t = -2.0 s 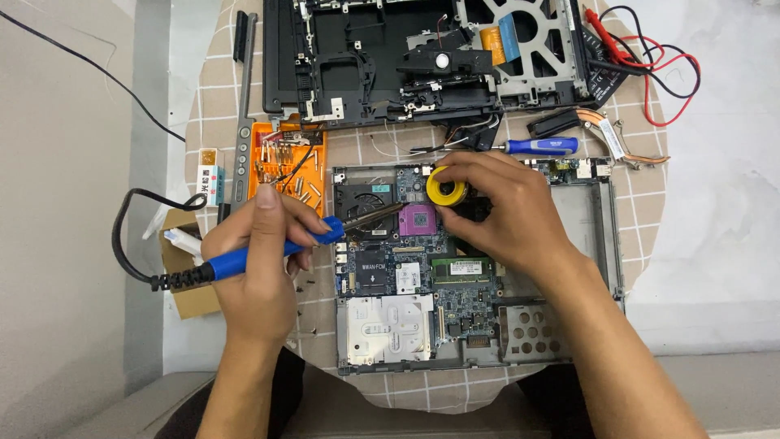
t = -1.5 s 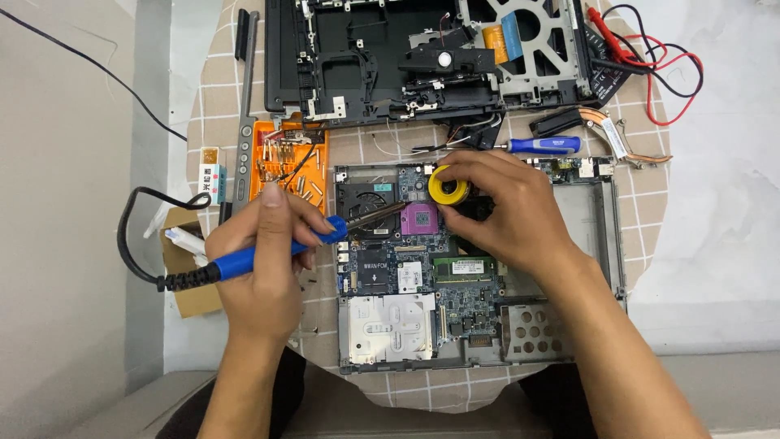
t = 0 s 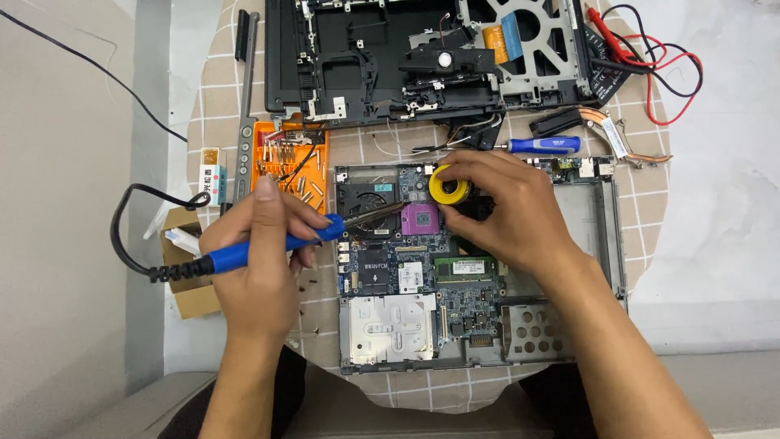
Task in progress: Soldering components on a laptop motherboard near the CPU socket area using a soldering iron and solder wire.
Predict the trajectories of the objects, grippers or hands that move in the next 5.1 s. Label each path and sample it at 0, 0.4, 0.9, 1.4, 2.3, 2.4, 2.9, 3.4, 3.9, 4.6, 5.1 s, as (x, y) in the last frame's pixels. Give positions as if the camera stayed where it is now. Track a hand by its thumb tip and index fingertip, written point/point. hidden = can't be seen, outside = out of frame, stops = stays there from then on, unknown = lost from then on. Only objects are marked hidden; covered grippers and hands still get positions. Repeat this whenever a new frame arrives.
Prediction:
blue soldering iron: (286, 241) (287, 241) (291, 239) (224, 237) (71, 221) (65, 220) (63, 218) (56, 218) (160, 221) (276, 213) (278, 213)
left hand: (265, 186)/(314, 234) (265, 184)/(313, 235) (271, 184)/(319, 232) (180, 178)/(245, 224) outside/(102, 200) outside/(97, 197) outside/(92, 198) outside/(71, 212) (71, 163)/(144, 213) (249, 150)/(297, 207) (252, 151)/(300, 206)

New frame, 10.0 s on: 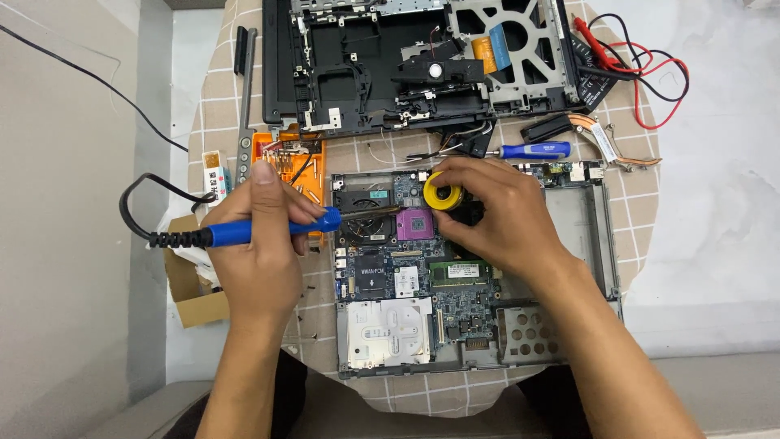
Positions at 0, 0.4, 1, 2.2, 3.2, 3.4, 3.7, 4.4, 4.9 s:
blue soldering iron: (280, 227) (279, 226) (283, 228) (266, 224) (273, 225) (273, 225) (276, 225) (277, 225) (77, 220)
left hand: (261, 170)/(310, 216) (262, 169)/(311, 213) (269, 169)/(316, 215) (238, 163)/(290, 213) (244, 165)/(297, 214) (247, 166)/(299, 214) (250, 167)/(302, 214) (252, 168)/(303, 215) (4, 209)/(51, 232)

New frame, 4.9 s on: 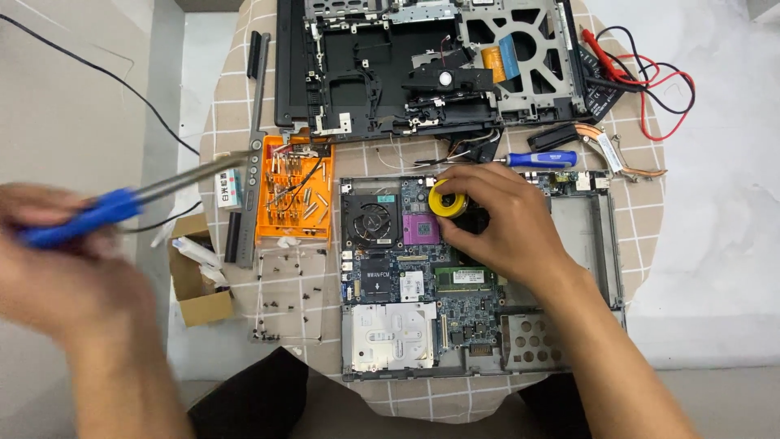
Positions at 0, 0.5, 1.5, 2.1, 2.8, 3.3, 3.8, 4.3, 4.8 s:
blue soldering iron: (91, 217) (65, 226) (78, 221) (86, 223) (256, 216) (283, 211) stops
small white rosin flux box: (228, 183) (228, 183) (224, 180) (232, 178) (235, 165) stops
left hand: (22, 205)/(67, 229) (1, 208)/(45, 236) outside/(74, 217) (34, 209)/(67, 227) (222, 153)/(271, 208) (260, 151)/(303, 206) (265, 155)/(312, 204) stops

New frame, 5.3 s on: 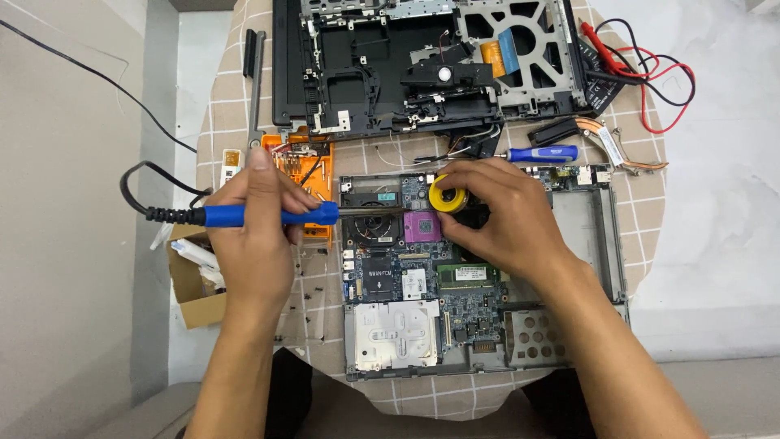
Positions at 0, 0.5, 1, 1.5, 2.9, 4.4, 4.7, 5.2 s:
left hand: (255, 155)/(303, 206) (264, 157)/(310, 205) (272, 162)/(317, 209) (275, 163)/(322, 213) (247, 146)/(286, 212) (256, 151)/(292, 215) (256, 151)/(291, 215) (258, 152)/(297, 216)

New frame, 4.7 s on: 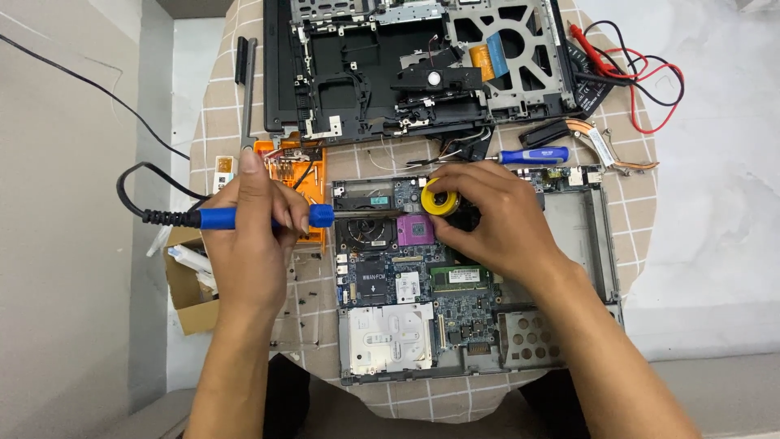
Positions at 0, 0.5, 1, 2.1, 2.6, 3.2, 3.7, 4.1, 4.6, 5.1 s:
blue soldering iron: (274, 217) (276, 218) (277, 219) (252, 217) (268, 218) (274, 219) (275, 219) (227, 217) (45, 241) (73, 230)
left hand: (247, 157)/(284, 219) (249, 158)/(290, 221) (251, 162)/(292, 221) (210, 156)/(256, 218) (238, 158)/(276, 222) (246, 161)/(288, 221) (248, 165)/(291, 221) (185, 157)/(232, 220) outside/(7, 259) outside/(73, 240)

